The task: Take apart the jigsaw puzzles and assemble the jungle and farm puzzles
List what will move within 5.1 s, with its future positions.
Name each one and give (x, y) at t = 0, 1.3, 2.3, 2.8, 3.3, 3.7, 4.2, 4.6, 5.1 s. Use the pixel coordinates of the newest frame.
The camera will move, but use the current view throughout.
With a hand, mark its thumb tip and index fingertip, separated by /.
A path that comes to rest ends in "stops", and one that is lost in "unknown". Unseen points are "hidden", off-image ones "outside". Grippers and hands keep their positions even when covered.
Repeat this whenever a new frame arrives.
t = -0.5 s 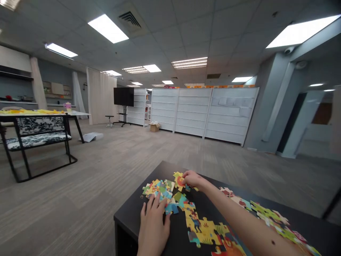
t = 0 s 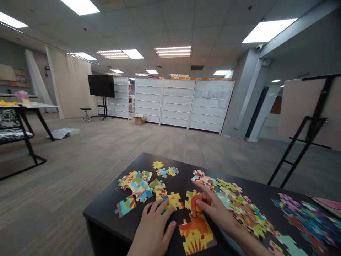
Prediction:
lion face puzzle piece: (194, 203) (186, 217) (189, 209) (190, 212) (192, 215) stops
yellow puzzle section with explorer figure: (169, 201) (169, 201) (171, 212) (174, 212) stops
left hand: (173, 222)/(178, 210) (174, 233)/(184, 217) (165, 221)/(174, 219) (167, 225)/(179, 219) (162, 209)/(170, 199) (159, 205)/(163, 196) (163, 202)/(170, 202) (167, 214)/(168, 199) (172, 214)/(169, 199)
right hand: (195, 201)/(193, 192) (190, 214)/(187, 212) (191, 206)/(189, 197) (190, 208)/(184, 204) (208, 191)/(200, 185) (200, 198)/(194, 195) (198, 199)/(193, 199) (191, 193)/(185, 195) (154, 178)/(158, 178)

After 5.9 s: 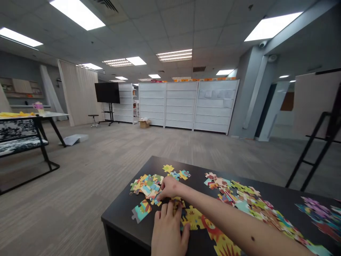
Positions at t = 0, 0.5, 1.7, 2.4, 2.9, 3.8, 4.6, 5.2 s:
blue and cream puzzle piece: (153, 193) (178, 182) (216, 209) (222, 197) (199, 194) (204, 182) stops
blue and yellow puzzle piece: (157, 201) (157, 201) (162, 195) (191, 220) (199, 238) (197, 235) (187, 207) (193, 192)
left hand: (186, 223)/(182, 205) (186, 223)/(184, 206) (158, 202)/(158, 193) (180, 236)/(187, 209) (194, 255)/(195, 234) (191, 251)/(194, 225) (176, 230)/(185, 204) (178, 232)/(185, 225)
right hand: (158, 202)/(165, 196) (180, 184)/(177, 177) (213, 208)/(216, 204) (218, 198)/(215, 193) (191, 192)/(189, 189) (196, 187)/(192, 179) (190, 199)/(186, 200) (197, 186)/(194, 187)

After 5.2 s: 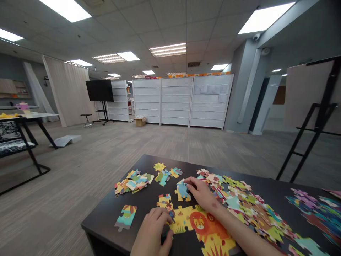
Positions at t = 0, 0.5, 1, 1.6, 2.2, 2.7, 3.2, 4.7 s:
blue and cream puzzle piece: (182, 183) (182, 183) (182, 183) (183, 184) (183, 184) (171, 190) (171, 191) (174, 180)
blue and yellow puzzle piece: (183, 191) (177, 196) (175, 197) (174, 194) stops
yellow puzzle piece with gray rock: (176, 172) (176, 172) (176, 172) (176, 172) (176, 172) (176, 172) (176, 172) (178, 193)
left hand: (165, 235)/(172, 227) (166, 236)/(177, 212) (167, 236)/(176, 211) (166, 236)/(174, 218) (170, 242)/(181, 223) (169, 235)/(173, 222) (177, 236)/(177, 222) (128, 223)/(129, 204)
right hand: (187, 184)/(184, 185) (181, 190)/(177, 192) (178, 202)/(176, 199) (188, 190)/(186, 186) (189, 192)/(184, 181) (178, 190)/(175, 184) (178, 184)/(175, 182) (179, 193)/(178, 187)

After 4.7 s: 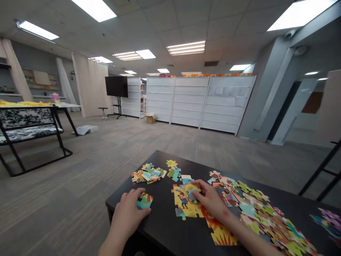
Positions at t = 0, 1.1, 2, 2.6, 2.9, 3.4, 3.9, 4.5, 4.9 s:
teal puzzle piece with orange leaves: (144, 201) (142, 196) (146, 198) (175, 226) (173, 222) (156, 211) (159, 211) (160, 216) (157, 211)
yellow puzzle piece with gray rock: (192, 191) (171, 204) (170, 201) stops
left hand: (145, 210)/(145, 193) (167, 216)/(173, 209) (146, 204)/(149, 189) (173, 217)/(176, 213) (173, 241)/(167, 212) (150, 222)/(156, 205) (154, 221)/(161, 205) (154, 227)/(159, 203) (152, 220)/(157, 207)
right hand: (192, 191)/(191, 185) (210, 218)/(203, 211) (210, 219)/(202, 213) (210, 220)/(202, 212) (209, 221)/(202, 213) (209, 220)/(202, 212) (209, 220)/(201, 212) (209, 218)/(202, 211) (210, 214)/(202, 203)

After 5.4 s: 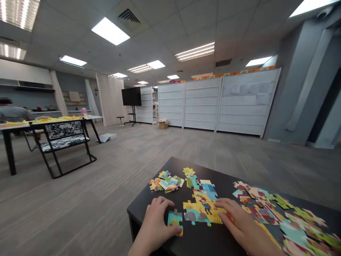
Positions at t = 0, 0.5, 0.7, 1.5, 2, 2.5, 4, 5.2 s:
green and teal edge puzzle piece: (192, 182) (192, 182) (192, 182) (192, 182) (192, 182) (192, 182) (187, 212) (166, 210)
green, teal and cream puzzle piece: (168, 185) (168, 181) (170, 181) (225, 239) (222, 238) (222, 248) (222, 247) (228, 237)
left hand: (176, 228)/(175, 208) (169, 227)/(172, 214) (169, 226)/(172, 213) (172, 220)/(177, 207) (174, 217)/(175, 207) (183, 221)/(188, 215) (191, 212)/(184, 201) (165, 201)/(164, 200)
right hand: (220, 212)/(214, 207) (163, 189)/(169, 177) (169, 187)/(171, 176) (225, 233)/(218, 217) (226, 234)/(217, 218) (225, 235)/(219, 221) outside/(221, 235) (235, 249)/(231, 238)

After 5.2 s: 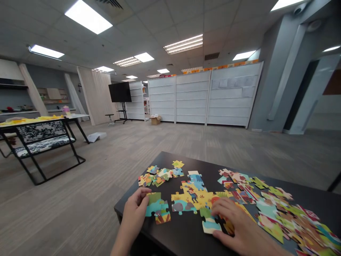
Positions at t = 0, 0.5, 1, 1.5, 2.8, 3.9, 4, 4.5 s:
green and teal edge puzzle piece: (155, 203) (163, 207) (161, 205) (175, 205) (212, 219) (179, 225) stops
teal puzzle piece with orange leaves: (163, 215) (163, 215) (163, 215) (163, 215) (163, 215) (159, 212) (157, 210) (155, 212)
green, teal and cream puzzle piece: (210, 220) (213, 221) (215, 223) (216, 225) (208, 246) (194, 243) stops
left hand: (151, 194)/(151, 194) (161, 198)/(160, 197) (160, 196)/(159, 195) (173, 203)/(171, 194) outside/(201, 252) (160, 217)/(167, 207) (158, 214)/(165, 205) (157, 218)/(164, 203)
right hand: (216, 230)/(213, 221) (222, 231)/(216, 223) (224, 235)/(218, 227) (217, 222)/(215, 221) (220, 219)/(215, 209) (185, 239)/(180, 229) (184, 236)/(179, 230) (203, 220)/(193, 211)

